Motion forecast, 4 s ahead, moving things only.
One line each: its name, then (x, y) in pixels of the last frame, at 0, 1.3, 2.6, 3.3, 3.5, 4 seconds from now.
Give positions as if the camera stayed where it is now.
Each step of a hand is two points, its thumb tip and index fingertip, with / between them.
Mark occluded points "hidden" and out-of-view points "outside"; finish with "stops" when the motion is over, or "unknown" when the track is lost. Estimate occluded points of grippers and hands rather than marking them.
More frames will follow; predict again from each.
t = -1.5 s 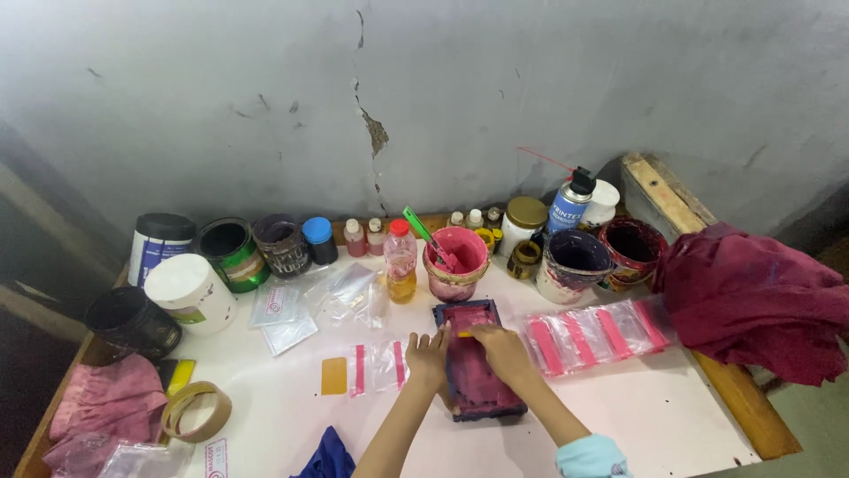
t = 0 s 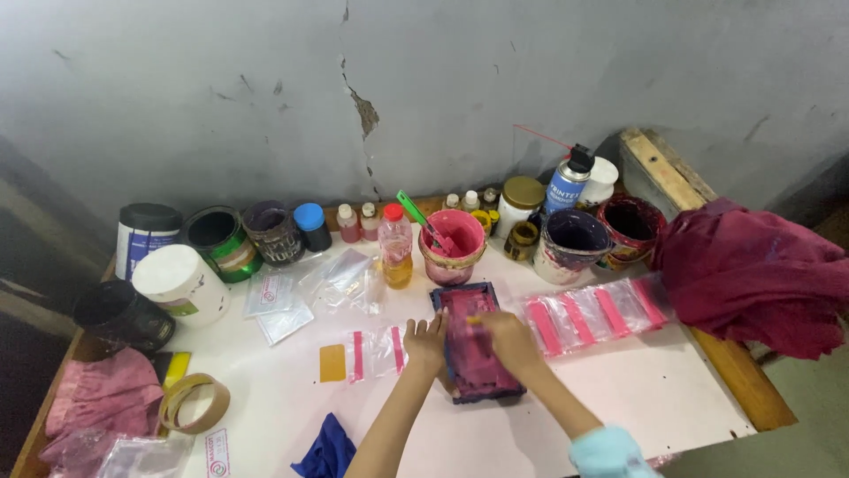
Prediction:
small yellow squeegee: (480, 319) (475, 341) (470, 339) (471, 329) (480, 371) (469, 327)
left hand: (432, 354)/(449, 311) (441, 373)/(444, 313) (439, 344)/(448, 311) (436, 344)/(452, 309) (447, 381)/(448, 310) (434, 348)/(449, 308)
right hand: (491, 325)/(476, 324) (481, 350)/(468, 343) (483, 347)/(469, 339) (482, 333)/(467, 327) (491, 383)/(476, 367) (479, 333)/(463, 328)

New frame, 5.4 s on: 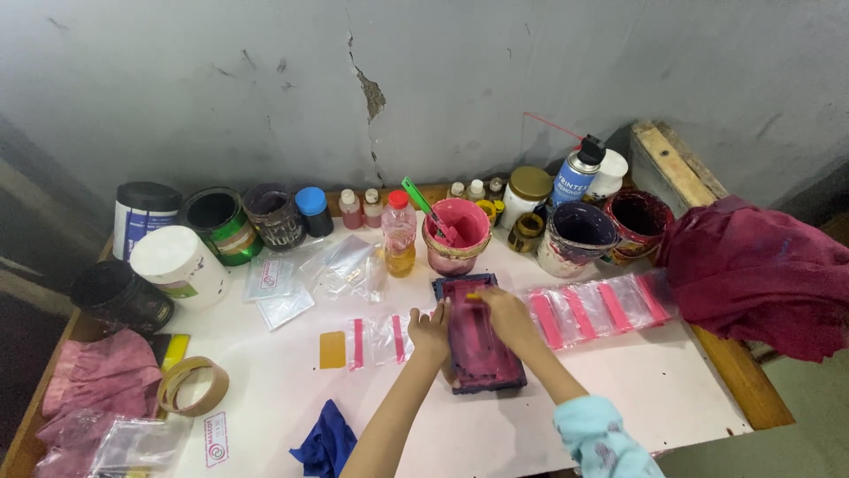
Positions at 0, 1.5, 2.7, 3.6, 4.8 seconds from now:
small yellow squeegee: (479, 296) (471, 301) (480, 369) (479, 362) (468, 299)
left hand: (450, 379)/(448, 302) (437, 334)/(454, 299) (451, 379)/(450, 300) (462, 394)/(443, 354) (453, 392)/(450, 351)
right hand: (495, 307)/(473, 291) (483, 305)/(467, 299) (493, 380)/(477, 362) (494, 373)/(478, 362) (482, 300)/(464, 298)

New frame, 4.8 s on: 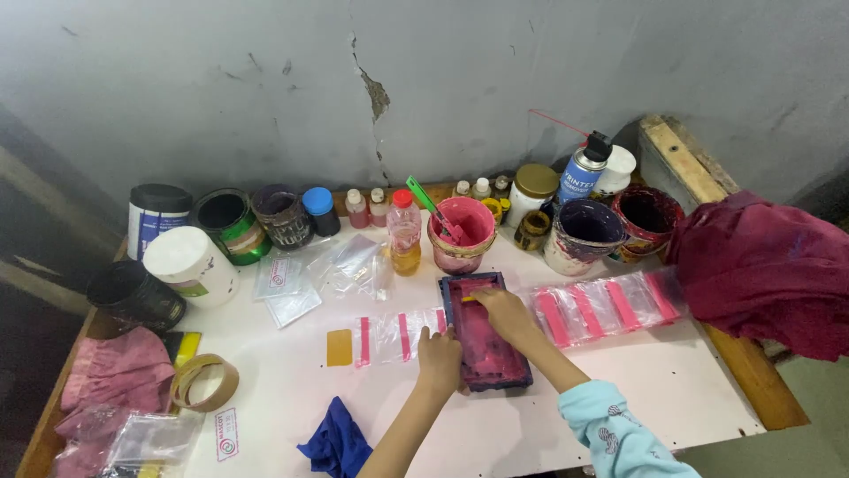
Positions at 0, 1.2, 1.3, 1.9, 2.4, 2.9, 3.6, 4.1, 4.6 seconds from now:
small yellow squeegee: (474, 297) (478, 320) (479, 340) (473, 301) (484, 349) (485, 306) (471, 298) (485, 356) (479, 293)
right hand: (487, 299)/(469, 297) (496, 329)/(470, 320) (494, 354)/(477, 343) (486, 307)/(468, 298) (495, 352)/(482, 345) (495, 311)/(481, 307) (486, 303)/(467, 292) (499, 362)/(485, 355) (494, 303)/(478, 292)

